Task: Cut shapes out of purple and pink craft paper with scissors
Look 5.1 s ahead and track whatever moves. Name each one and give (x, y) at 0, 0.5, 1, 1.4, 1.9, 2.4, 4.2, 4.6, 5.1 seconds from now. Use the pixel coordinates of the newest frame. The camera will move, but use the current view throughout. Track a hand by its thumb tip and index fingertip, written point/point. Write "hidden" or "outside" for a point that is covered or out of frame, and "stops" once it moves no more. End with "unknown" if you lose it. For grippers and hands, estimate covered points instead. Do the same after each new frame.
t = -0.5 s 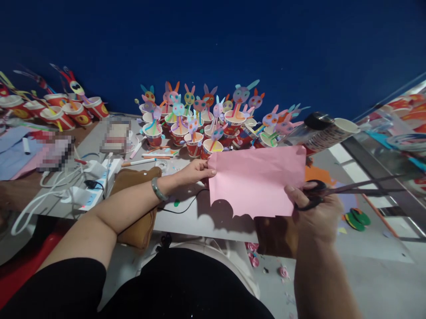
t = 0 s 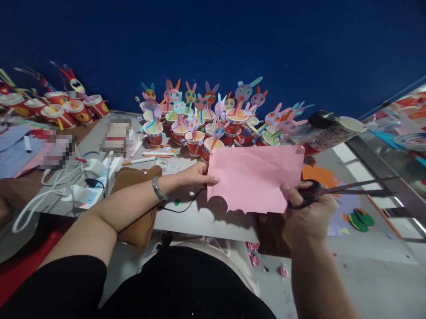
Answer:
pink paper sheet: (254, 179) (255, 176) (250, 188) (250, 187) (251, 189) (251, 188) hidden (270, 186) (276, 190)
black-handled scissors: (329, 191) (330, 190) (324, 194) (326, 191) (325, 188) (316, 182) hidden (326, 228) (339, 240)
left hand: (221, 182)/(219, 179) (221, 178)/(220, 174) (220, 178)/(214, 178) (218, 179)/(216, 177) (214, 175)/(223, 171) (214, 190)/(227, 191) (196, 155)/(194, 145) (192, 150)/(190, 145) (194, 141)/(196, 138)

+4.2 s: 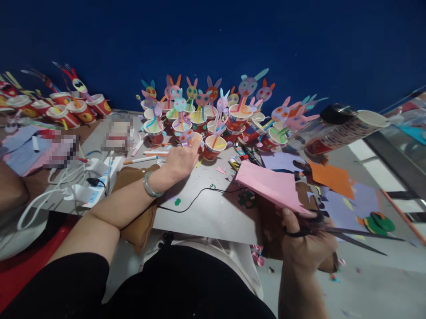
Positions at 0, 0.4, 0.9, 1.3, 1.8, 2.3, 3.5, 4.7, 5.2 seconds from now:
pink paper sheet: hidden (274, 187) (281, 192) (284, 193) (269, 199) (263, 190) (270, 196) (275, 196) (277, 197)
black-handled scissors: hidden (337, 235) (352, 248) (356, 250) (343, 268) (315, 251) (303, 220) (314, 230) (322, 234)
left hand: (196, 154)/(194, 143) (192, 149)/(191, 144) (194, 140)/(197, 136) (200, 142)/(201, 139) (244, 215)/(258, 194) (252, 202)/(243, 204) (254, 197)/(241, 201) (250, 192)/(241, 177) (248, 192)/(236, 169)

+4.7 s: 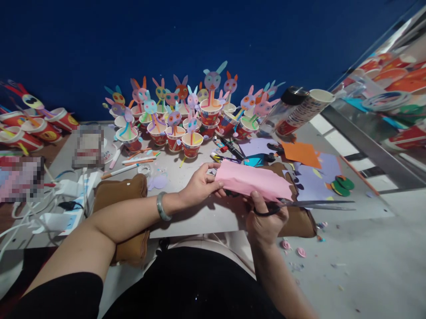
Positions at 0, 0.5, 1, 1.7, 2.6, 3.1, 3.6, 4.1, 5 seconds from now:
pink paper sheet: (253, 181) (254, 181) (247, 183) (247, 177) (241, 169) (245, 176) stops
black-handled scissors: (290, 204) (295, 207) (289, 206) (271, 197) (314, 194) (288, 193) (289, 195) (297, 196) (292, 197)
left hand: (230, 182)/(221, 169) (229, 182)/(216, 162) (232, 184)/(218, 160) (232, 183)/(219, 162) (221, 181)/(213, 158) (227, 187)/(219, 160) (225, 182)/(223, 170) (225, 189)/(221, 178) (224, 185)/(211, 177)
right hand: (253, 191)/(260, 188) (255, 189)/(261, 189) (250, 188)/(256, 189) (235, 184)/(245, 187) (280, 182)/(287, 189) (253, 183)/(261, 185) (253, 184)/(262, 188) (257, 184)/(270, 186) (254, 182)/(265, 187)

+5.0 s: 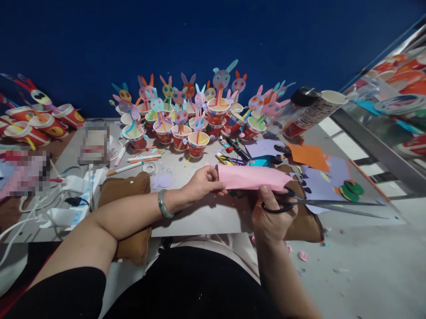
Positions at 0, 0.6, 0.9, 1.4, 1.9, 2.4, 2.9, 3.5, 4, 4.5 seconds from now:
pink paper sheet: (254, 178) (249, 178) (248, 179) (248, 179) (244, 175) (246, 171) (243, 172) (220, 161) (219, 163) (217, 158)
black-handled scissors: (303, 201) (291, 200) (269, 196) (276, 195) (309, 191) (304, 189) (305, 190) (274, 191) (269, 198) (230, 198)
left hand: (231, 185)/(218, 178) (234, 189)/(228, 185) (235, 189)/(230, 182) (236, 191)/(230, 186) (233, 190)/(229, 180) (225, 172)/(226, 164) (227, 174)/(222, 164) (231, 173)/(227, 178) (227, 169)/(226, 176) (225, 168)/(227, 177)
right hand: (263, 184)/(274, 189) (252, 185)/(260, 190) (231, 187)/(236, 191) (238, 187)/(244, 190) (262, 183)/(278, 182) (262, 184)/(276, 184) (262, 186)/(273, 187) (239, 184)/(249, 186) (241, 197)/(242, 194) (216, 210)/(212, 204)

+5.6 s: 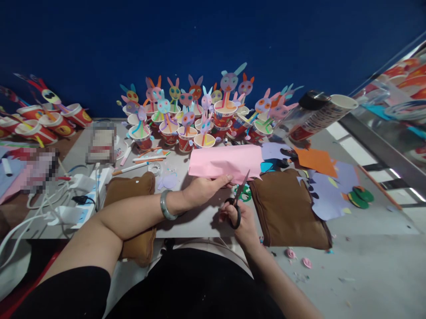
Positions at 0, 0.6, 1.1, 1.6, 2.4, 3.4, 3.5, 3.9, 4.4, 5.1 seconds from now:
pink paper sheet: (225, 163) (223, 162) (225, 163) (226, 163) (226, 161) (228, 167) (228, 168) (243, 188) (251, 194) (252, 198)
black-handled scissors: (238, 195) (234, 197) (237, 195) (238, 194) (237, 193) (261, 221) (272, 219) (343, 204) (316, 159) (320, 163)
right hand: (225, 203)/(223, 211) (221, 206)/(220, 208) (225, 204)/(222, 211) (225, 202)/(225, 214) (223, 202)/(224, 218) (252, 236)/(246, 227) unknown

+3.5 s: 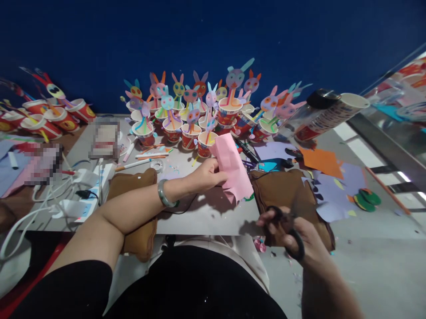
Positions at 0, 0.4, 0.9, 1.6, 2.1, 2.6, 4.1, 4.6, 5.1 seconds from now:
pink paper sheet: (232, 167) (247, 187) (255, 194) (256, 197) (256, 199) (247, 203) (235, 168) (237, 165) (233, 167)
black-handled scissors: (275, 219) (352, 206) (325, 159) (329, 163) (312, 154) hidden hidden (265, 185) (257, 186)
left hand: (231, 178)/(229, 180) (239, 193)/(239, 189) (244, 181)/(221, 187) (241, 195)/(232, 194) (244, 205)/(227, 198) (246, 197)/(224, 199) (241, 180)/(238, 191) (249, 190)/(243, 193) (243, 185)/(240, 196)

